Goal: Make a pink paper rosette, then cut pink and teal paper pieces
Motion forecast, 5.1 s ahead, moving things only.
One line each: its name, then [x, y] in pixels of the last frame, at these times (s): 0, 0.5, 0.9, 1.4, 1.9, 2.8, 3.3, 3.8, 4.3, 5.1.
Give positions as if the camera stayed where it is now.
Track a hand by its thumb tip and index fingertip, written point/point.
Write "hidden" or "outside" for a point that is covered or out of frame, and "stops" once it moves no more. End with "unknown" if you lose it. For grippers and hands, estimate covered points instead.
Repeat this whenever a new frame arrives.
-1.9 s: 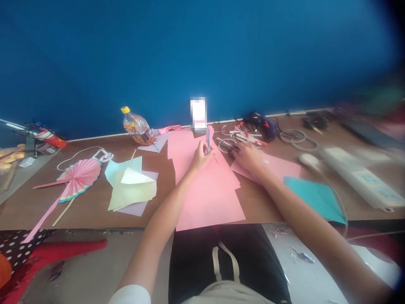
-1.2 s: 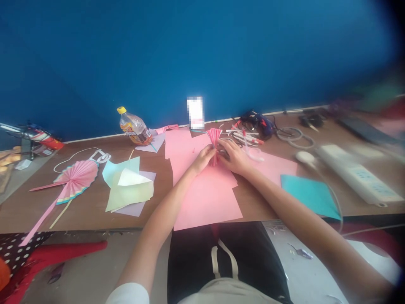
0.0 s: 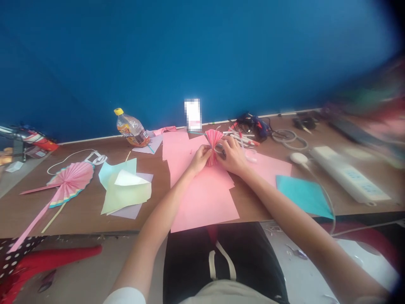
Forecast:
pink pleated paper rosette: [213, 147] [214, 147] [215, 149] [218, 151] [216, 152] [219, 151] [217, 153] [216, 154] [218, 156] [216, 153]
left hand: [212, 150]/[212, 149] [213, 150]/[214, 149] [215, 151]/[216, 149] [215, 156]/[218, 148] [213, 157]/[218, 145] [216, 161]/[215, 148] [214, 159]/[216, 152] [212, 158]/[213, 156] [214, 161]/[214, 156] [215, 154]/[210, 146]
right hand: [218, 154]/[216, 144] [220, 154]/[216, 147] [222, 151]/[218, 153] [225, 151]/[221, 153] [226, 152]/[223, 155] [226, 151]/[222, 152] [224, 152]/[222, 155] stops

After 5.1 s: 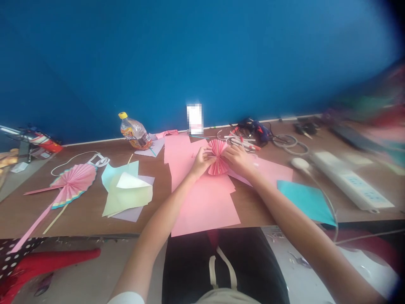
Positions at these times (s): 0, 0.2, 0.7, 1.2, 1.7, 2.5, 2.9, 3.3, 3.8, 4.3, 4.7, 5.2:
left hand: [217, 158]/[211, 150] [216, 157]/[211, 150] [219, 161]/[212, 150] [219, 162]/[214, 152] [215, 163]/[215, 155] [215, 160]/[212, 155] [213, 159]/[211, 151] [216, 163]/[216, 159] [216, 162]/[216, 162] [212, 160]/[216, 163] [211, 161]/[216, 160] [213, 161]/[215, 157]

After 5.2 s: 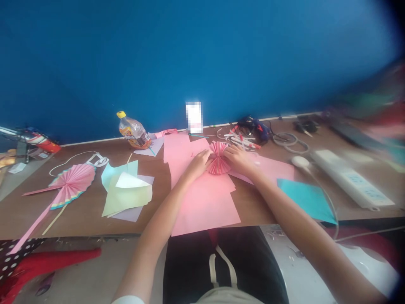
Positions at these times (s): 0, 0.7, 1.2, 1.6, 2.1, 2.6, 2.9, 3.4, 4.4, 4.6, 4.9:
left hand: [213, 159]/[216, 156] [213, 161]/[215, 159] [215, 161]/[216, 161] [216, 161]/[218, 160] [215, 161]/[217, 158] [215, 161]/[218, 161] [215, 162]/[217, 162] [215, 161]/[215, 164] [209, 158]/[213, 161] [212, 161]/[211, 163] [210, 163]/[209, 162]

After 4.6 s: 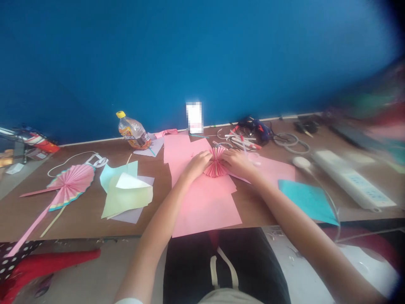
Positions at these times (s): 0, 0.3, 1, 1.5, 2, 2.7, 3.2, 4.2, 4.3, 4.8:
pink pleated paper rosette: [216, 160] [216, 161] [214, 152] [214, 153] [215, 151] [215, 151] [215, 154] [219, 153] stops
left hand: [212, 161]/[212, 164] [210, 163]/[209, 163] [204, 154]/[206, 154] [204, 154]/[205, 154] [204, 153]/[205, 154] [201, 153]/[204, 152] [203, 150]/[204, 152] [219, 162]/[221, 154] [217, 162]/[220, 153] [222, 161]/[217, 149]
right hand: [223, 161]/[220, 162] [227, 162]/[226, 162] [229, 155]/[227, 156] [234, 154]/[228, 157] [235, 151]/[229, 152] [233, 151]/[230, 151] [233, 149]/[229, 148] [230, 149]/[231, 151] stops

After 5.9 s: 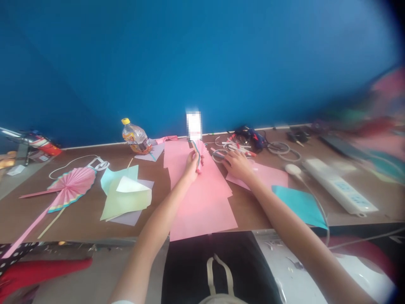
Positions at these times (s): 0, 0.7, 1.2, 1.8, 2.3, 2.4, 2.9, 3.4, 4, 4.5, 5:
pink pleated paper rosette: [197, 156] [202, 155] [202, 151] [204, 151] [204, 151] [204, 151] [206, 151] [207, 150] [219, 153] stops
white tape roll: [220, 155] [230, 146] [215, 155] [218, 154] [219, 155] [219, 155] [223, 157] [230, 155] hidden hidden hidden
left hand: [200, 151]/[198, 151] [204, 156]/[201, 156] [210, 157]/[209, 153] [212, 159]/[210, 154] [210, 159]/[209, 158] [211, 159]/[209, 158] [213, 159]/[211, 159] [213, 161]/[213, 157] [212, 161]/[212, 157] [210, 162]/[212, 153] [212, 163]/[214, 159]
right hand: [225, 161]/[223, 161] [234, 150]/[232, 153] [220, 161]/[219, 163] [217, 164]/[217, 165] [217, 164]/[218, 166] [217, 164]/[218, 166] [218, 165]/[220, 168] [225, 159]/[224, 159] [222, 164]/[220, 164] [218, 165]/[218, 165] [217, 166]/[218, 166]

